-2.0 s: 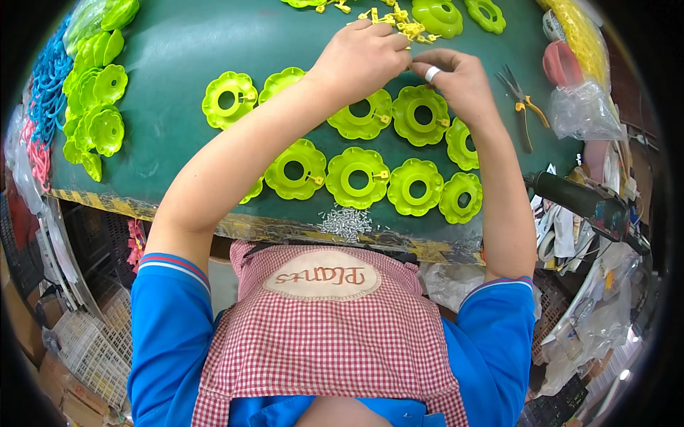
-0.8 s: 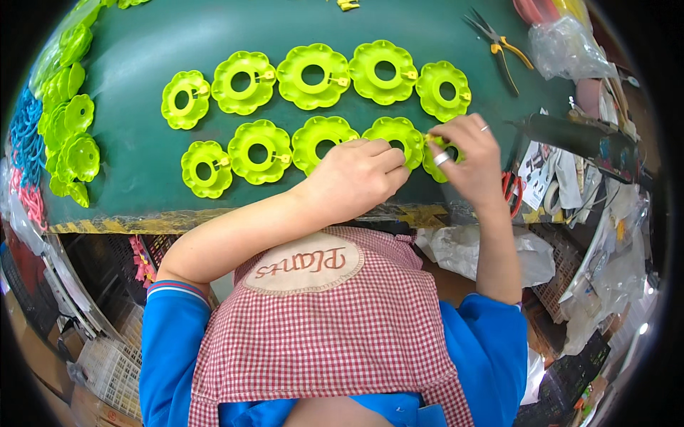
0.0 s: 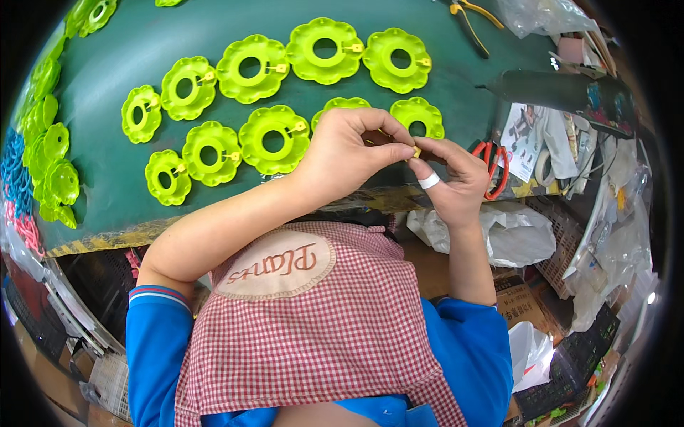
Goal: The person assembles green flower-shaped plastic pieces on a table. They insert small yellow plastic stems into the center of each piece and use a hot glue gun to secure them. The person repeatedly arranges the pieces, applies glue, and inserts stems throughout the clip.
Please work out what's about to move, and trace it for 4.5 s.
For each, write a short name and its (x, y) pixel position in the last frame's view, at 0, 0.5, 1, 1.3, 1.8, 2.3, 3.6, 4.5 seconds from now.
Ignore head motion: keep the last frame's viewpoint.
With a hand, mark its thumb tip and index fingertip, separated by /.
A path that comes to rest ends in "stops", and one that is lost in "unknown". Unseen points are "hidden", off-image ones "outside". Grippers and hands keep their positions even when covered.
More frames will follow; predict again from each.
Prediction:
dark green electric screwdriver: (564, 96) (564, 96) (569, 97) (505, 194) (346, 248) (331, 279) (551, 199) (520, 216)
small yellow plastic stem: (416, 153) (427, 143) (437, 134) (437, 134) (437, 134) (437, 134) (437, 134) hidden
left hand: (409, 150)/(408, 143) (412, 149)/(428, 136) (397, 148)/(412, 126) (313, 165)/(317, 152) (303, 190)/(310, 175) (315, 197)/(315, 180) (415, 160)/(416, 155) (385, 153)/(407, 140)
right hand: (409, 161)/(414, 140) (443, 142)/(441, 128) (553, 107)/(562, 78) (531, 234)/(492, 94) (366, 263)/(372, 115) (452, 320)/(422, 122) (537, 204)/(548, 122) (529, 276)/(543, 118)

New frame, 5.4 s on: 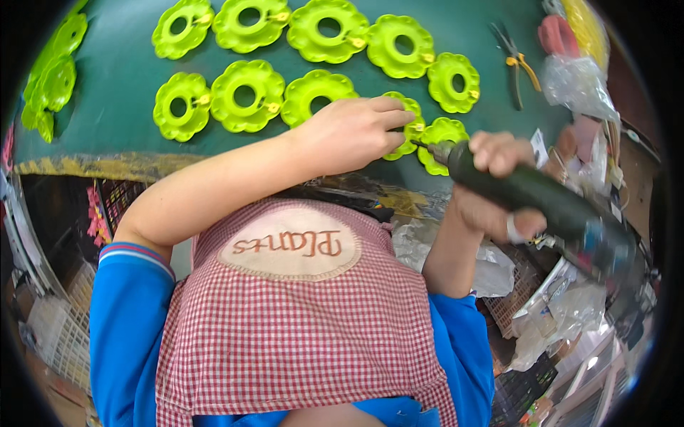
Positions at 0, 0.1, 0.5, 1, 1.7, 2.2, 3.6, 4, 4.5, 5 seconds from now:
dark green electric screwdriver: (540, 205) (510, 223) (466, 212) (474, 211) (485, 115) (401, 126) (388, 139) (240, 135) (163, 59) (174, 42)
left hand: (380, 142)/(395, 135) (366, 136)/(383, 127) (324, 175)/(328, 163) (335, 162)/(331, 148) (337, 128)/(334, 113) (299, 138)/(286, 118) (291, 155)/(287, 142) (259, 147)/(250, 138) (216, 117)/(210, 112) (214, 115)/(207, 107)
right hand: (530, 249)/(548, 118) (497, 281)/(514, 137) (455, 285)/(455, 127) (479, 295)/(492, 104) (458, 161)/(474, 27) (442, 303)/(387, 2) (433, 296)/outside (276, 337)/outside (115, 148)/(196, 8) (142, 127)/outside

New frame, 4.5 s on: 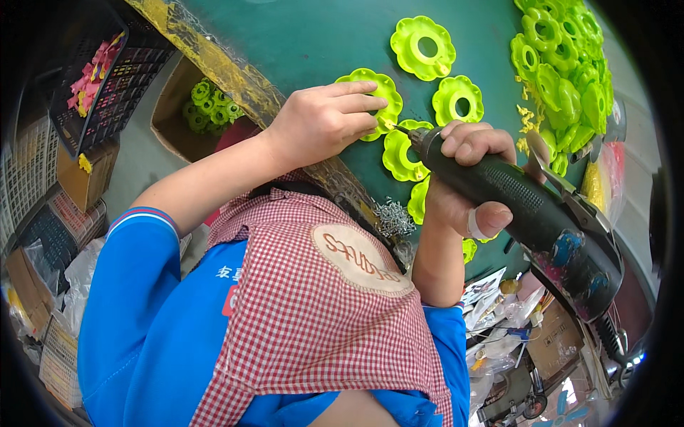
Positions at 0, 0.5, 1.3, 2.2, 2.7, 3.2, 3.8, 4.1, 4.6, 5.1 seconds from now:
dark green electric screwdriver: (524, 208) (519, 185) (572, 128) (484, 275) (498, 299) (503, 311) (552, 258) (569, 213) (566, 193) (550, 264)
left hand: (364, 129)/(367, 123) (366, 127)/(372, 118) (414, 79)/(434, 66) (386, 184)/(400, 181) (389, 218)/(396, 208) (390, 219)/(402, 213) (451, 140)/(458, 133) (451, 121)/(455, 112) (450, 125)/(455, 114) (462, 179)/(475, 173)
right hand: (503, 239)/(506, 126) (503, 234)/(529, 99) (569, 125)/(569, 62) (462, 302)/(494, 212) (484, 336)/(527, 256) (485, 357)/(538, 273) (547, 279)/(576, 204) (562, 215)/(581, 155) (558, 203)/(570, 138) (546, 287)/(572, 220)

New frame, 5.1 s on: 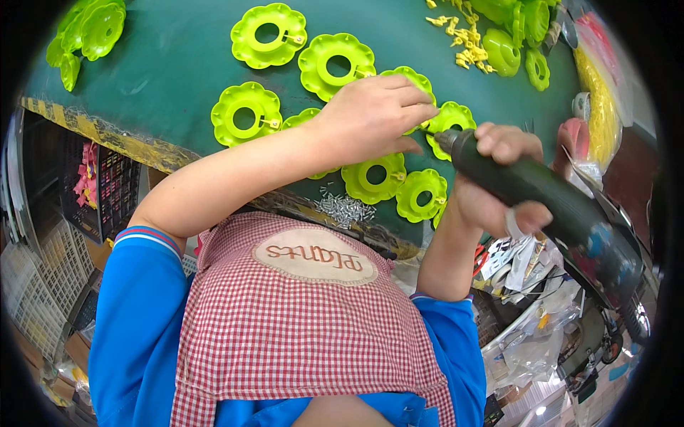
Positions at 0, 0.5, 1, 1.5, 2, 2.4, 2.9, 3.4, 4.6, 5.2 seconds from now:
dark green electric screwdriver: (545, 201) (533, 178) (450, 305) (474, 328) (515, 300) (567, 231) (569, 217) (564, 268) (552, 251) (546, 264)
green flower-shaped ring: (268, 34) (268, 34) (268, 34) (268, 34) (268, 34) (268, 34) (268, 34) (268, 34) (268, 34) (200, 30)
green flower-shaped ring: (337, 66) (337, 66) (337, 66) (337, 66) (337, 66) (337, 66) (337, 66) (337, 66) (337, 66) (271, 35)
green flower-shaped ring: (480, 169) (480, 169) (480, 169) (480, 169) (480, 169) (480, 169) (480, 169) (480, 169) (480, 169) (462, 100)
green flower-shaped ring: (246, 115) (246, 115) (246, 115) (246, 115) (246, 115) (246, 115) (246, 115) (246, 115) (246, 115) (179, 103)
green flower-shaped ring: (307, 139) (307, 139) (307, 139) (307, 139) (307, 139) (307, 139) (307, 139) (307, 139) (307, 139) (265, 108)
green flower-shaped ring: (421, 195) (421, 195) (421, 195) (421, 195) (421, 195) (421, 195) (421, 195) (421, 195) (421, 195) (393, 144)
green flower-shaped ring: hidden hidden hidden (445, 214) (445, 214) (445, 214) (445, 214) (445, 214) (445, 214) (463, 158)
left hand: (407, 134)/(417, 120) (396, 118)/(412, 114) (362, 186)/(377, 180) (363, 219)/(368, 211) (353, 223)/(361, 215) (429, 173)/(435, 164) (448, 146)/(451, 136) (467, 192)/(473, 181) (429, 178)/(460, 158) (289, 120)/(303, 49)
right hand: (543, 240)/(559, 121) (509, 175)/(532, 107) (445, 311)/(461, 202) (475, 354)/(515, 238) (507, 322)/(549, 220) (551, 217)/(569, 161) (549, 217)/(564, 152) (546, 309)/(578, 239) (542, 251)/(555, 251) (384, 133)/(412, 89)

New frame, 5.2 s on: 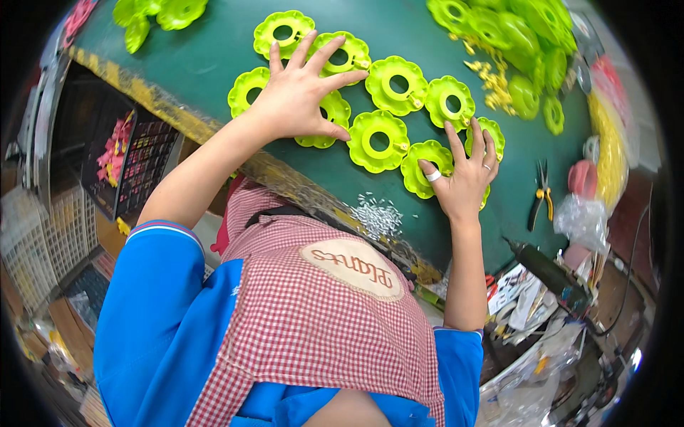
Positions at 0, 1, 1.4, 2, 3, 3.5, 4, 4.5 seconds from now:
green flower-shaped ring: (342, 56) (169, 103) hidden hidden hidden hidden hidden hidden
green flower-shaped ring: (397, 85) (397, 85) (289, 2) hidden hidden hidden hidden hidden
green flower-shaped ring: (450, 104) (215, 103) hidden hidden hidden hidden hidden hidden
green flower-shaped ring: (426, 169) (212, 170) hidden hidden hidden hidden hidden hidden
green flower-shaped ring: (482, 194) (278, 139) hidden hidden hidden hidden hidden hidden
stack of green flower bowls: hidden hidden hidden hidden hidden outside (367, 20) (365, 86)
green flower bowl: hidden hidden hidden hidden hidden hidden outside (450, 88)
green flower-shaped ring: hidden hidden hidden hidden hidden hidden (308, 31) (288, 149)
left hand: (337, 135)/(362, 75) (178, 187)/(174, 179) (207, 120)/(181, 94) (162, 153)/(153, 137) outside outside outside (308, 118)/(295, 59)
right hand: (418, 161)/(446, 125) (240, 152)/(214, 118) (280, 61)/(269, 21) (267, 118)/(242, 92) outside (386, 1)/outside (399, 45)/(404, 20) (466, 72)/(467, 60)

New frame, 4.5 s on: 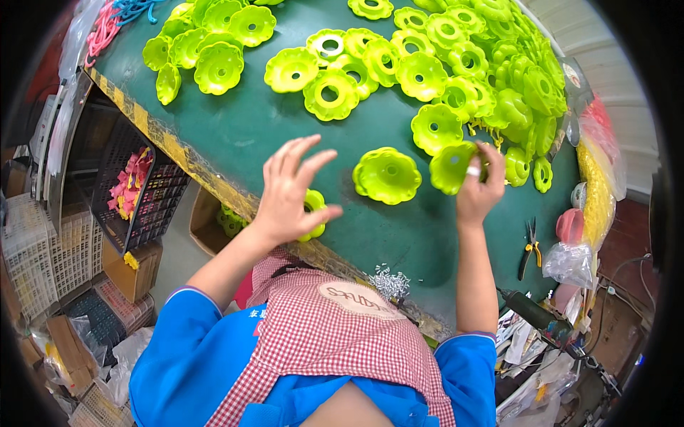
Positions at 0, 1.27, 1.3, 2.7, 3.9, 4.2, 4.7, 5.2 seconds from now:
stack of green flower bowls: (387, 175) (387, 175) (329, 150) hidden hidden hidden hidden hidden
green flower bowl: (291, 69) (304, 106) (317, 122) hidden hidden hidden hidden hidden
green flower bowl: (454, 168) (404, 127) (389, 130) hidden hidden hidden hidden hidden
green flower-shaped ring: (330, 94) (330, 94) (330, 94) (330, 94) (467, 261) (465, 261) (467, 293) (472, 293)
green flower-shaped ring: (383, 61) (383, 61) (383, 61) (383, 61) (425, 225) (437, 237) (447, 261) (450, 279)
green flower-shaped ring: (362, 44) (362, 44) (362, 44) (362, 44) (362, 44) (362, 44) (362, 44) (443, 202)
left hand: (337, 199)/(329, 147) (307, 90)/(292, 62) (313, 102)/(301, 73) (226, 12)/(191, 4) (410, 235)/(435, 233) (433, 219)/(448, 214) (426, 265)/(438, 264) (424, 249)/(452, 213)
right hand: (468, 152)/(470, 141) (420, 116)/(431, 104) (409, 117)/(419, 104) (356, 111)/(357, 91) (454, 272)/(473, 256) (454, 274)/(462, 267) (452, 295)/(460, 297) (464, 278)/(469, 278)

